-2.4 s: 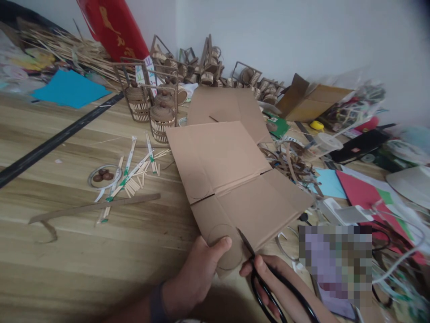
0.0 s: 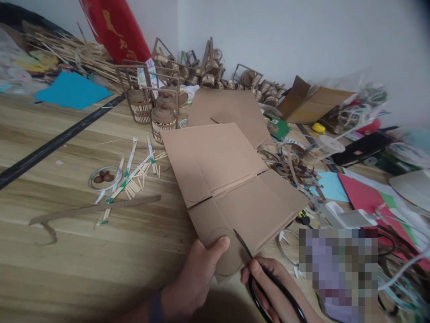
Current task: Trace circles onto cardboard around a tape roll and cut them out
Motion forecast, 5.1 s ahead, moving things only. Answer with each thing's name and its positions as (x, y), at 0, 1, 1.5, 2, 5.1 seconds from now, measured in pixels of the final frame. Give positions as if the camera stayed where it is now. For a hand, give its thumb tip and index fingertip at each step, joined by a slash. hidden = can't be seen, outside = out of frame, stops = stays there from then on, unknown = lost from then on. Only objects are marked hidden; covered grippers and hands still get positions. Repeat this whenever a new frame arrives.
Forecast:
creased brown cardboard sheet: (227, 187) (227, 188) (227, 189) (227, 188) (213, 162)
black scissors: (257, 271) (257, 268) (256, 269) (257, 269) (352, 284)
left hand: (232, 236)/(231, 235) (234, 236)/(230, 231) (233, 238)/(231, 236) (234, 236)/(233, 233) (225, 248)/(226, 254)
right hand: (250, 258)/(241, 282) (252, 251)/(241, 281) (251, 255)/(241, 283) (250, 256)/(241, 282) (334, 293)/(316, 283)

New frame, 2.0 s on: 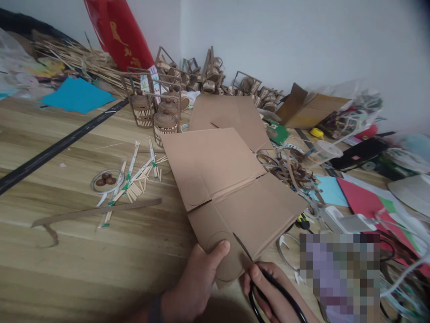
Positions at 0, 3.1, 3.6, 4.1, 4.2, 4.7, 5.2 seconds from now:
creased brown cardboard sheet: (227, 192) (213, 166) (210, 178) (199, 190) (202, 190) (220, 202) (223, 208)
black scissors: (257, 274) (350, 288) (341, 287) (333, 286) (334, 287) (336, 311) (340, 322)
left hand: (234, 239)/(233, 236) (225, 251)/(226, 257) (224, 262)/(220, 269) (216, 261)/(211, 269) (216, 257)/(212, 264) (217, 255)/(214, 255) (218, 259)/(213, 261)
right hand: (250, 259)/(241, 287) (332, 296)/(315, 287) unknown

